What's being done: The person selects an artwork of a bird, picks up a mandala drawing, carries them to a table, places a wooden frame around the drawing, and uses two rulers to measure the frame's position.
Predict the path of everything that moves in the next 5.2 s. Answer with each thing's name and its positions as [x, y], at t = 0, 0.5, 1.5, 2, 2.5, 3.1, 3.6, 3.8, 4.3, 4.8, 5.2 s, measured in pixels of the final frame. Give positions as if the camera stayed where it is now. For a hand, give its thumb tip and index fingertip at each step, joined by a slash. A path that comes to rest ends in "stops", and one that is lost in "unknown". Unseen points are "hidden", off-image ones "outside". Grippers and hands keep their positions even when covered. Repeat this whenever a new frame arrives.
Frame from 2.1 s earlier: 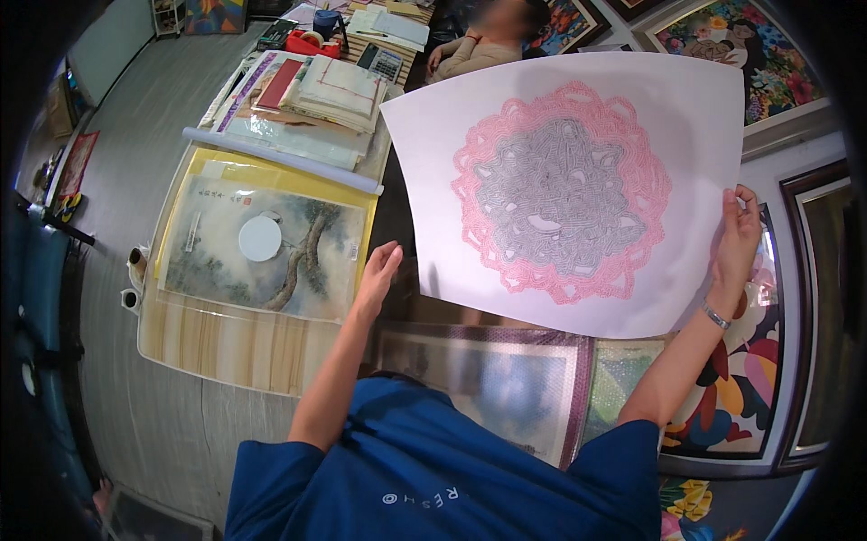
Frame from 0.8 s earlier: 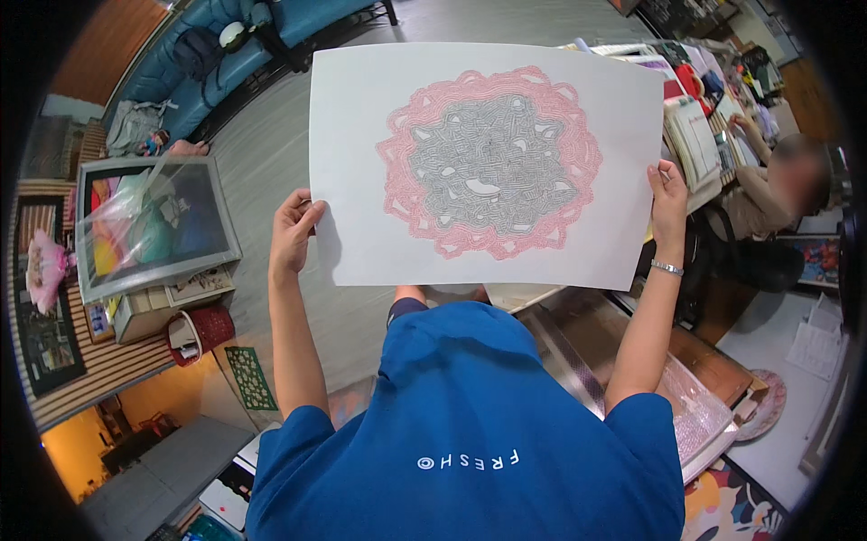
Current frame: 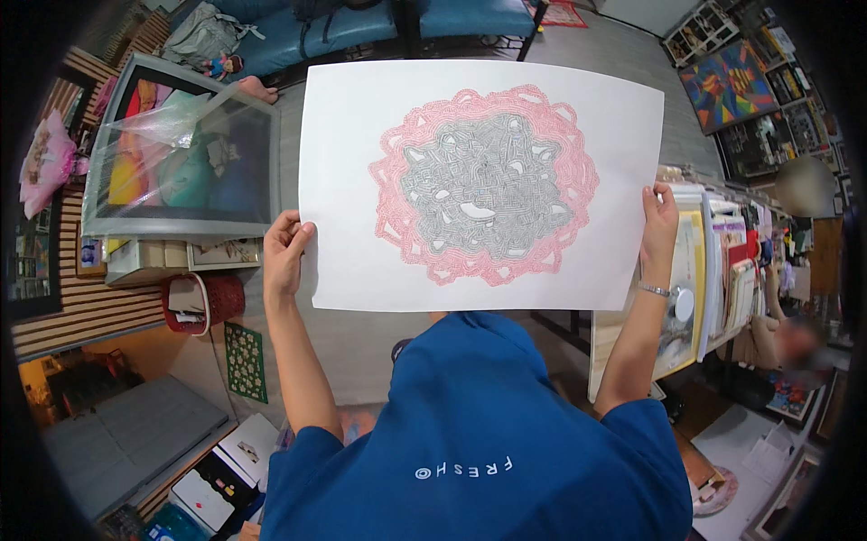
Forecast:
pink and gray mandala drawing: [482, 185] [448, 105] [623, 53] [643, 6] outside outside outside outside outside outside outside
left hand: [312, 222]/[310, 216] [320, 142]/[319, 140] [557, 22]/[555, 23] outside outside outside outside outside outside outside outside
right hand: [640, 187]/[638, 184] [565, 114]/[567, 107] [688, 104]/[689, 112] [696, 44]/[697, 48] [688, 13]/[698, 20] outside outside outside outside outside outside

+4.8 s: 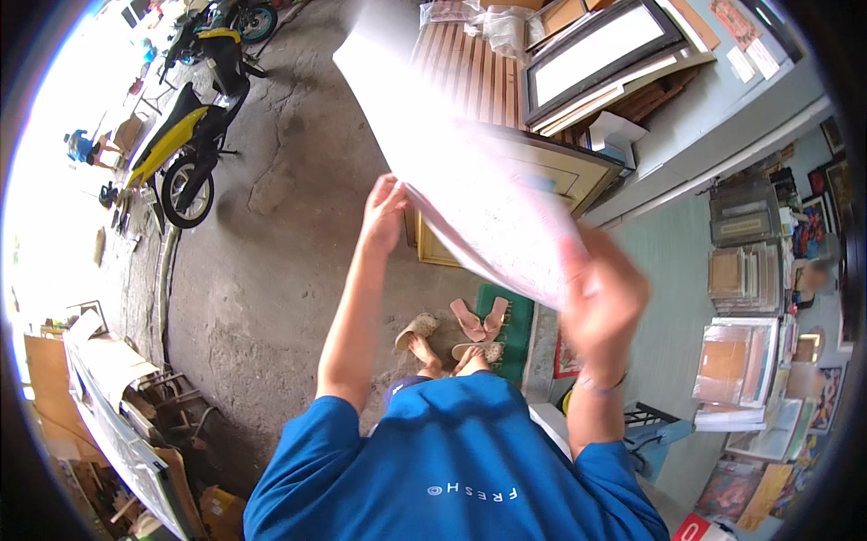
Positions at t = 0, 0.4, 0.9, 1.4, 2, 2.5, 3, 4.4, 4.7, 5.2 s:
pink and gray mandala drawing: [481, 203] [420, 295] [549, 265] [563, 191] [391, 159] [221, 179] [128, 229] [77, 238] [83, 198] [95, 161]
left hand: [409, 185]/[415, 179] [447, 202]/[462, 193] [457, 222]/[460, 223] [462, 199]/[462, 202] [323, 238]/[328, 244] [202, 263]/[206, 264] [140, 288]/[143, 288] [84, 273]/[87, 275] [79, 230]/[81, 231] [87, 188]/[88, 188]
right hand: [568, 253]/[572, 228] [432, 383]/[412, 349] [656, 242]/[647, 244] [665, 196]/[654, 193] [474, 93]/[476, 108] [243, 108]/[247, 111] [128, 171]/[131, 175] [75, 215]/[79, 214] [84, 175]/[87, 176] [100, 138]/[102, 138]

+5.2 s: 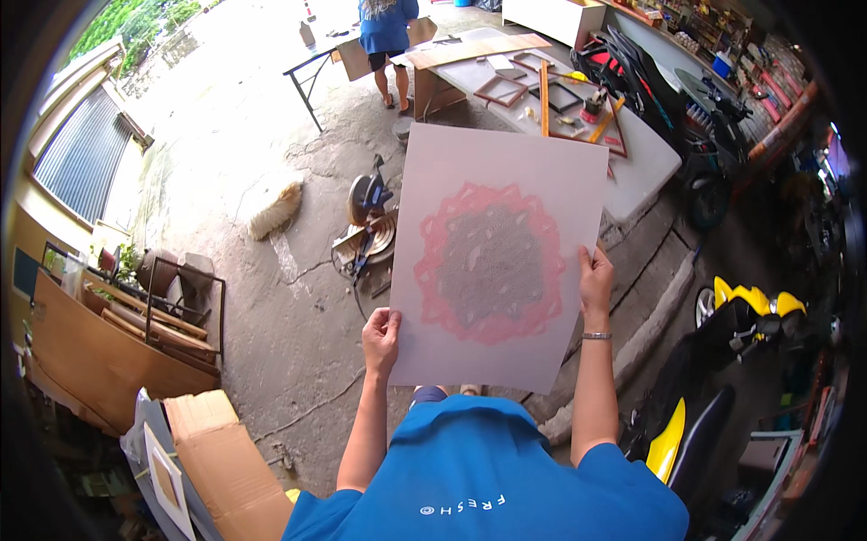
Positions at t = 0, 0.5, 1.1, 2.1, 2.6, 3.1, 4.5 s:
pink and gray mandala drawing: [490, 261] [489, 143] [483, 87] [485, 84] [486, 70] stops
large reddish-brown wooden frame: [585, 115] [585, 115] [585, 115] [585, 115] [574, 120] [570, 123] [488, 82]
long yellow ruler: [545, 100] [545, 100] [545, 100] [545, 100] [545, 100] [534, 137] [441, 89]
left hand: [398, 312]/[400, 316] [416, 159]/[417, 164] [432, 80]/[433, 84] [445, 73]/[441, 76] [536, 114]/[530, 117] [543, 119]/[536, 119] [446, 74]/[442, 72]
right hand: [583, 247]/[577, 246] [553, 123]/[548, 128] [530, 73]/[528, 78] [559, 131]/[561, 138] [616, 147]/[627, 148] [625, 160]/[630, 162] [517, 97]/[523, 97]

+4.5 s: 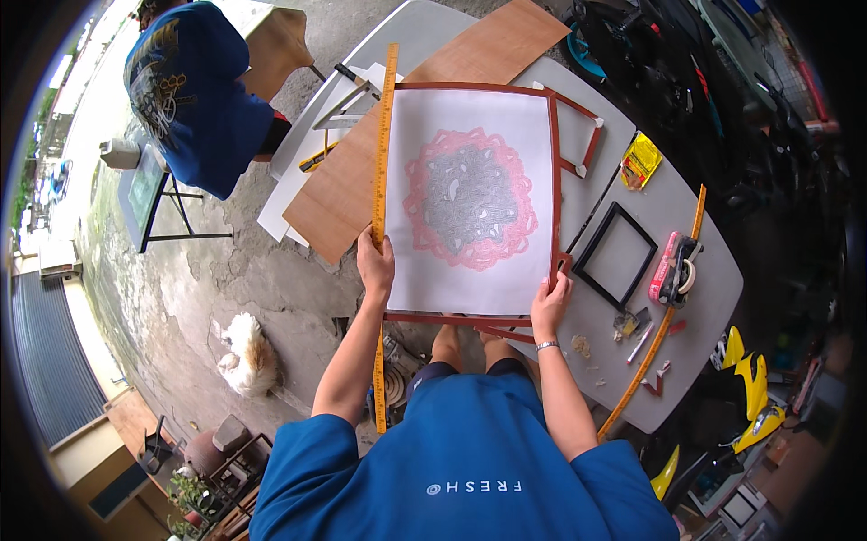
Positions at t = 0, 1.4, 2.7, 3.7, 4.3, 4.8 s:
long yellow ruler: [379, 223] [383, 227] [384, 233] [385, 245] [383, 249] [385, 240]
long yellow ruler: [668, 318] [668, 318] [666, 317] [669, 330] [692, 298] [561, 235]
left hand: [386, 237]/[374, 227] [389, 239]/[377, 233] [379, 243]/[369, 241] [380, 290]/[378, 285] [382, 292]/[375, 276] [382, 292]/[376, 276]
right hand: [546, 280]/[557, 272] [543, 281]/[555, 271] [633, 366]/[641, 368] [648, 370]/[655, 370] [634, 360]/[644, 360] [552, 298]/[563, 294]

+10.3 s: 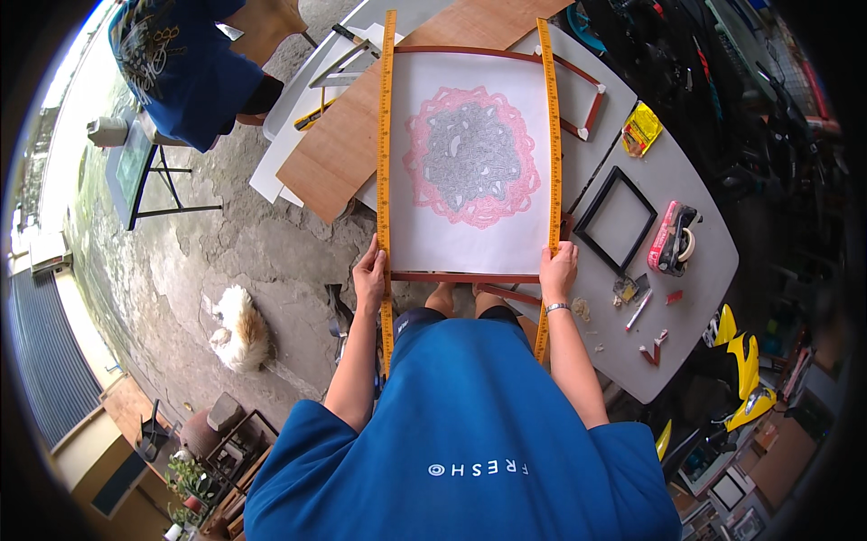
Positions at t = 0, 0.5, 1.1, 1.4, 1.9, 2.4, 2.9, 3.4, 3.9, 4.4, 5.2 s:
large reddish-brown wooden frame: [471, 162] [471, 163] [467, 170] [468, 177] [468, 182] [467, 183] [467, 180] [467, 178] [467, 179] [466, 183] [466, 188]
long yellow ruler: [383, 193] [383, 194] [369, 198] [364, 207] [357, 206] [357, 204] [360, 206] [361, 206] [362, 211] [363, 216] [363, 220]
long yellow ruler: [555, 193] [556, 192] [554, 201] [556, 207] [555, 215] [556, 214] [555, 213] [556, 212] [557, 209] stops
left hand: [383, 251]/[376, 235] [383, 251]/[375, 237] [374, 259]/[365, 246] [371, 258]/[361, 245] [367, 259]/[357, 248] stops
right hand: [547, 245]/[559, 247] [546, 247]/[559, 246] [544, 251]/[556, 252] [544, 251]/[556, 253] [544, 251]/[556, 253] [544, 252]/[557, 253] [545, 251]/[556, 252] [545, 251]/[557, 253] [546, 252]/[556, 253] [546, 252]/[558, 252] [546, 285]/[558, 280]

